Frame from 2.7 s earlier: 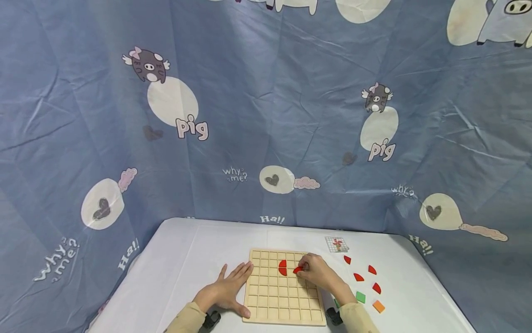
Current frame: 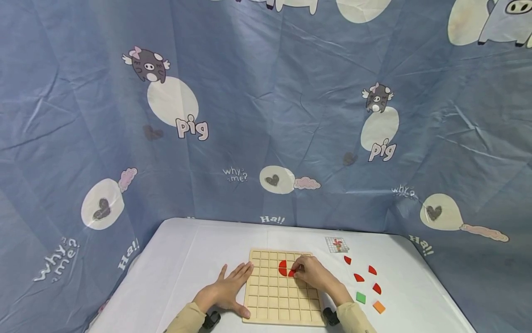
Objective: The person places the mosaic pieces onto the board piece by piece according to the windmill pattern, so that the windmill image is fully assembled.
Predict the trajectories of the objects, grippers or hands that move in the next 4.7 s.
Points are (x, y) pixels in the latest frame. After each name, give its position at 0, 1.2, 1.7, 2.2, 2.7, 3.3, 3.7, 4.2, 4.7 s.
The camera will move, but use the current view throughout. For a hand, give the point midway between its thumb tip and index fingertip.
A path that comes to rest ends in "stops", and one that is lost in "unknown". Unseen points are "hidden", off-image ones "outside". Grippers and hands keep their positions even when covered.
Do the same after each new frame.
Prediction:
red quarter-circle piece: (358, 277) (358, 277) (358, 277) (359, 277) (359, 277) (358, 277) (356, 276) (347, 272) (333, 270)
right hand: (288, 273) (323, 272) (343, 274) (349, 276) (350, 279) (350, 279) (347, 279) (338, 274) (324, 271)

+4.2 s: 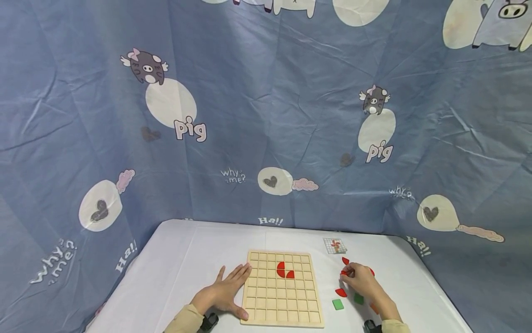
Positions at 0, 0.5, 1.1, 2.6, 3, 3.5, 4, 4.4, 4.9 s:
red quarter-circle piece: (345, 273) (331, 270) (314, 269) (299, 272) stops
right hand: (336, 275) (322, 272) (304, 270) (291, 274) stops

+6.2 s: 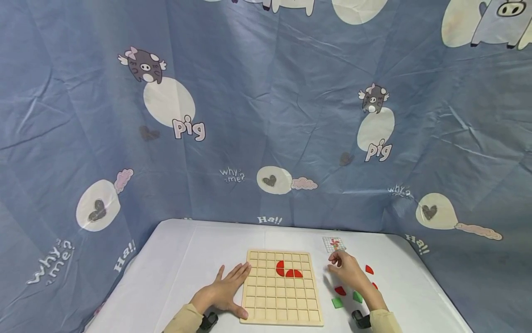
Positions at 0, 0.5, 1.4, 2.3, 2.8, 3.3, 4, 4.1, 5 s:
red quarter-circle piece: (345, 260) (345, 260) (345, 260) (347, 260) (347, 260) (346, 261) (330, 257) (327, 257) (292, 270)
right hand: (324, 264) (336, 260) (341, 261) (340, 262) (341, 263) (340, 264) (323, 259) (320, 259) (285, 271)

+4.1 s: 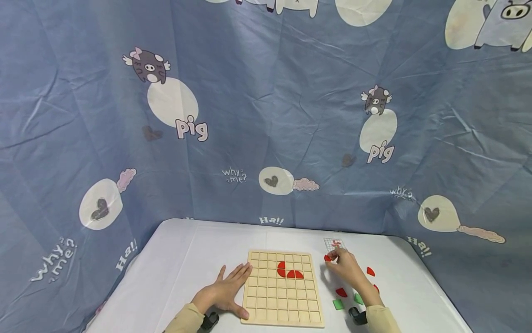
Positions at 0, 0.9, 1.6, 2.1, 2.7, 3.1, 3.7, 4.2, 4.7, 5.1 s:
red quarter-circle piece: (328, 258) (293, 271) (274, 281) stops
right hand: (321, 260) (286, 272) (267, 284) (266, 282) (266, 282) (267, 281) (267, 281) (273, 277) (300, 274) (322, 277)

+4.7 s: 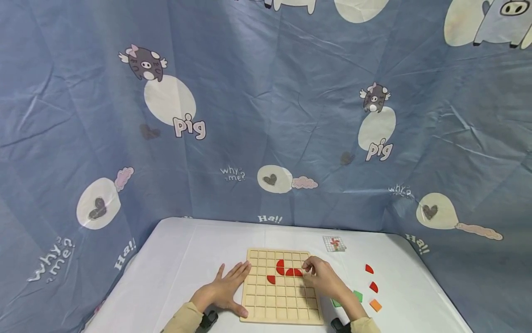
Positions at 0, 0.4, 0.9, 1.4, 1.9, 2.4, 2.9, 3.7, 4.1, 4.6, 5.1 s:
red quarter-circle piece: (340, 289) (340, 289) (340, 289) (339, 289) (338, 283) (336, 279) stops
right hand: (299, 272) (321, 275) (336, 280) (335, 288) (333, 286) (330, 281) (329, 280) (332, 272) (328, 279) stops

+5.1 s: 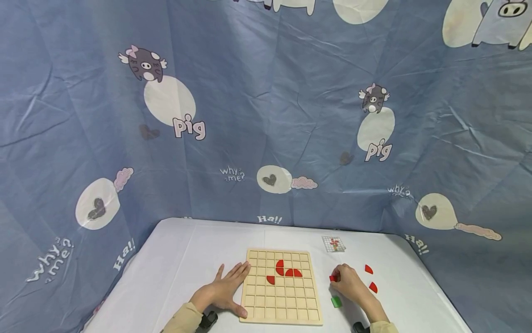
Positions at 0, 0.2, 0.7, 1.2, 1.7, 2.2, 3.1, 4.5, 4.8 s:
red quarter-circle piece: (332, 277) (332, 278) (324, 275) (306, 274) (289, 277) (281, 280) stops
right hand: (327, 280) (326, 281) (316, 277) (298, 275) (280, 278) (273, 281) (273, 280) (294, 270) (318, 266)

